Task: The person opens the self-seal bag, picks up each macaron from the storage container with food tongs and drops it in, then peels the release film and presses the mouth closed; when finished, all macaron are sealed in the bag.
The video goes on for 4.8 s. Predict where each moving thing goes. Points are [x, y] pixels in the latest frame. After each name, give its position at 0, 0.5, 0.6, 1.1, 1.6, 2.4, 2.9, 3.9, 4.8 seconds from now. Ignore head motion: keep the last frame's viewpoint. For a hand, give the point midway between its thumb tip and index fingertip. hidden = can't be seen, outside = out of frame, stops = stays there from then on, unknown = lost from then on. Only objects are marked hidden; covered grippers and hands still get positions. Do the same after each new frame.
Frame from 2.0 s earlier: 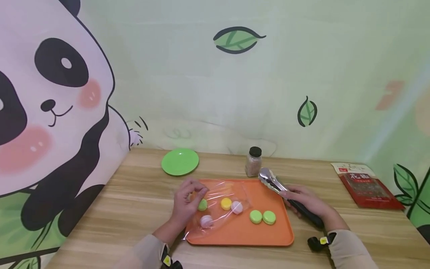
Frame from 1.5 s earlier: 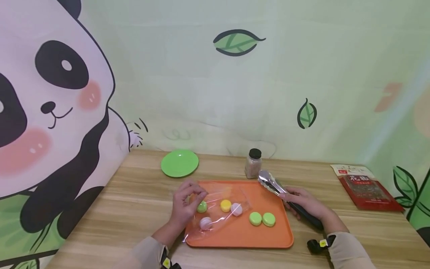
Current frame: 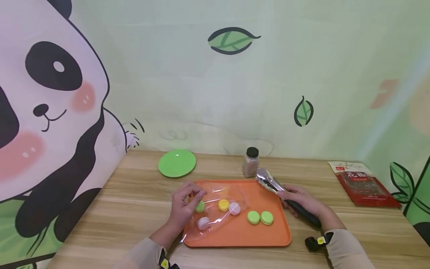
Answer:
metal food tongs with black handles: [287, 197] [287, 196] [287, 196] [287, 194] [286, 194] [294, 209] [299, 218] [300, 213] [299, 213]
green macaron: [267, 217] [267, 217] [267, 217] [267, 217] [267, 217] [267, 217] [267, 217] [266, 207] [267, 203]
right hand: [273, 191] [273, 192] [274, 192] [273, 191] [273, 191] [276, 202] [280, 212] [283, 206] [282, 207]

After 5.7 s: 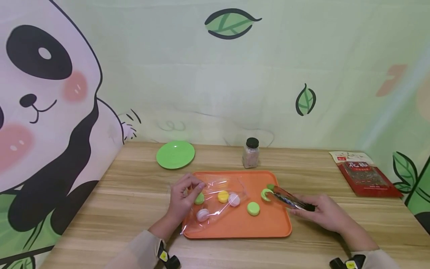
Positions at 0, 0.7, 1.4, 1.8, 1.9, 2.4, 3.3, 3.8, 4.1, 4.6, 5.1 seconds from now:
metal food tongs with black handles: [300, 205] [300, 205] [300, 204] [299, 201] [294, 197] [263, 188] [271, 186] [268, 188] [256, 191] [239, 192] [246, 190]
green macaron: [267, 195] [267, 195] [267, 195] [265, 189] [260, 186] [232, 183] [237, 183] [236, 186] [227, 190] [213, 200] [213, 200]
right hand: [282, 199] [282, 199] [282, 198] [281, 195] [277, 192] [252, 186] [257, 185] [253, 189] [245, 193] [230, 193] [236, 187]

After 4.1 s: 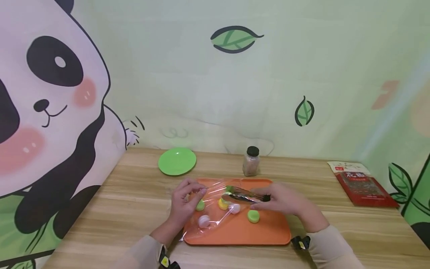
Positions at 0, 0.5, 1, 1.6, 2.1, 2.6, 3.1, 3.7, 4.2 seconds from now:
metal food tongs with black handles: [257, 197] [240, 198] [247, 196] [294, 198] stops
green macaron: [228, 196] [214, 206] stops
right hand: [246, 199] [231, 199] [236, 193] [277, 189] stops

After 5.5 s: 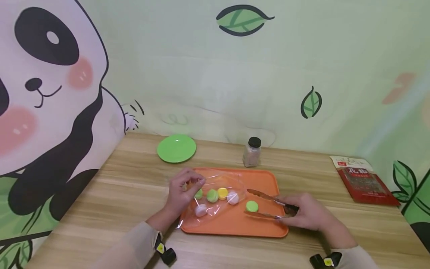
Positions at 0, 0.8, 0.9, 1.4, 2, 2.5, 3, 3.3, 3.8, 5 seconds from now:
metal food tongs with black handles: [282, 208] [289, 199] [289, 199] [289, 200] [289, 199] [288, 198] [265, 190] [257, 185] [265, 184] [234, 190]
green macaron: [252, 206] [262, 186] [261, 187] [260, 189] [260, 188] [259, 186] [235, 183] [230, 179] [237, 178] [208, 186]
right hand: [267, 204] [275, 194] [274, 194] [275, 194] [275, 194] [273, 193] [252, 187] [245, 182] [250, 182] [226, 188]

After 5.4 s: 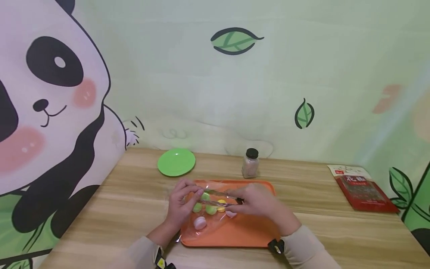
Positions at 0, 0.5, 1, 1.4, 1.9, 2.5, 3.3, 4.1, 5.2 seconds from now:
metal food tongs with black handles: [231, 200] [235, 201] [234, 203] [237, 202] [264, 210] [310, 211] [311, 216] [316, 218] [316, 218]
green macaron: [205, 197] [205, 199] [204, 211] [204, 211] [204, 211] [204, 211] [204, 211] [204, 211] [201, 212]
left hand: [201, 187] [202, 187] [202, 188] [202, 188] [202, 188] [202, 187] [202, 188] [206, 183] [224, 173]
right hand: [222, 198] [223, 199] [221, 199] [225, 198] [250, 206] [290, 193] [291, 196] [293, 192] [293, 190]

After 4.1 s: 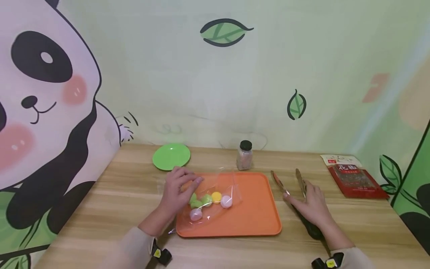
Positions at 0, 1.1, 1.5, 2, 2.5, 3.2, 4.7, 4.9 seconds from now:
clear self-seal plastic bag: [205, 198] [209, 199] [201, 194] [199, 190] [201, 178] [215, 170] [217, 178] [217, 179]
green macaron: [207, 200] [206, 201] [204, 202] [200, 195] [204, 184] [232, 169] hidden hidden
green macaron: [198, 204] [196, 205] [194, 205] [190, 200] [190, 193] [221, 183] hidden hidden
left hand: [200, 176] [218, 166] [212, 161] [201, 155] [197, 137] [196, 138] [213, 150] [214, 152]
right hand: [286, 183] [287, 181] [287, 180] [279, 157] [237, 143] [246, 135] [214, 147] [216, 147]

